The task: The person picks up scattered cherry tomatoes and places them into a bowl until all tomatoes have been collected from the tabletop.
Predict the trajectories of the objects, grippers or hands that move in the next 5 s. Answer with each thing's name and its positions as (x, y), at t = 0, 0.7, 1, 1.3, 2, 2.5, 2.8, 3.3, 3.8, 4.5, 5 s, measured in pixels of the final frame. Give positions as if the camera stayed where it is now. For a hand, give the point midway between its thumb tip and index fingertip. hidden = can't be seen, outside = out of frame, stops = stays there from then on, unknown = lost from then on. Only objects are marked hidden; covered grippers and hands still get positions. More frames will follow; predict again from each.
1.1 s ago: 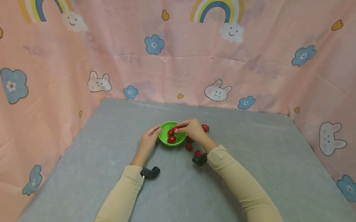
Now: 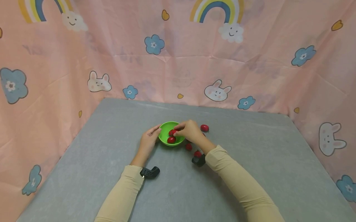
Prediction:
red cherry tomato: hidden hidden hidden (210, 156) (210, 156) (210, 156) (210, 156) (211, 155) (211, 155) (202, 141) (190, 133)
right hand: (179, 132) (180, 132) (184, 132) (190, 132) (202, 137) (209, 143) (211, 147) (213, 151) (213, 152) (205, 139) (193, 132)

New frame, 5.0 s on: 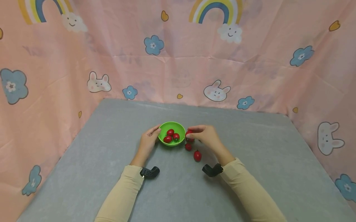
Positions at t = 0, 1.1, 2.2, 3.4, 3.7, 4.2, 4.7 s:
red cherry tomato: (189, 133) (174, 125) (164, 130) stops
right hand: (192, 132) (177, 124) (171, 128) (201, 120) (205, 121) (209, 122) (208, 125)

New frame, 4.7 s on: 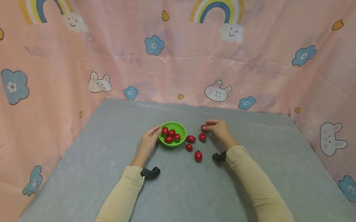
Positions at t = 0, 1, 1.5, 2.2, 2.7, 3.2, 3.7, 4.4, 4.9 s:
red cherry tomato: (205, 128) (199, 125) (191, 123) (181, 123) (176, 124) (173, 127) (172, 128) (177, 130) (177, 130)
right hand: (209, 125) (204, 123) (195, 122) (185, 122) (180, 124) (177, 127) (176, 127) (181, 123) (195, 124)

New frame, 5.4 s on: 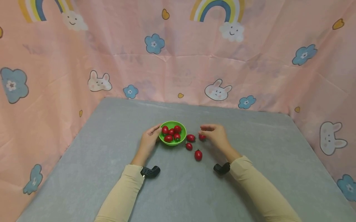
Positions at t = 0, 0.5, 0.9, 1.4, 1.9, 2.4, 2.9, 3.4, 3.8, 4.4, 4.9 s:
red cherry tomato: (202, 136) (202, 136) (202, 136) (202, 135) (198, 131) (190, 127) (181, 127) (173, 130) (171, 134) (172, 136) (172, 140)
right hand: (205, 129) (207, 133) (206, 132) (206, 134) (203, 130) (195, 125) (185, 126) (177, 129) (176, 133) (175, 136) (183, 134)

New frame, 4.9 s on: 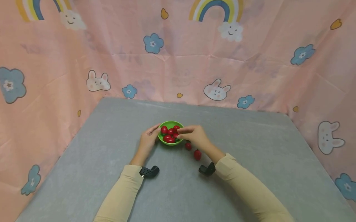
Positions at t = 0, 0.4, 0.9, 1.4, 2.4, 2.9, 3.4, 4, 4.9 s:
red cherry tomato: (197, 155) (197, 155) (197, 155) (197, 154) (196, 152) (191, 143) (185, 135) (179, 132) (170, 133)
right hand: (182, 134) (197, 142) (203, 148) (201, 148) (199, 150) (195, 141) (189, 133) (183, 131) (173, 132)

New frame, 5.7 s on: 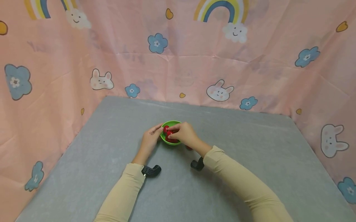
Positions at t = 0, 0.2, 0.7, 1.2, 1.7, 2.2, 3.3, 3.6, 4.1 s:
right hand: (172, 133) (172, 133) (171, 132) (179, 129) (192, 128) (199, 130) (197, 136) (197, 136) (200, 133)

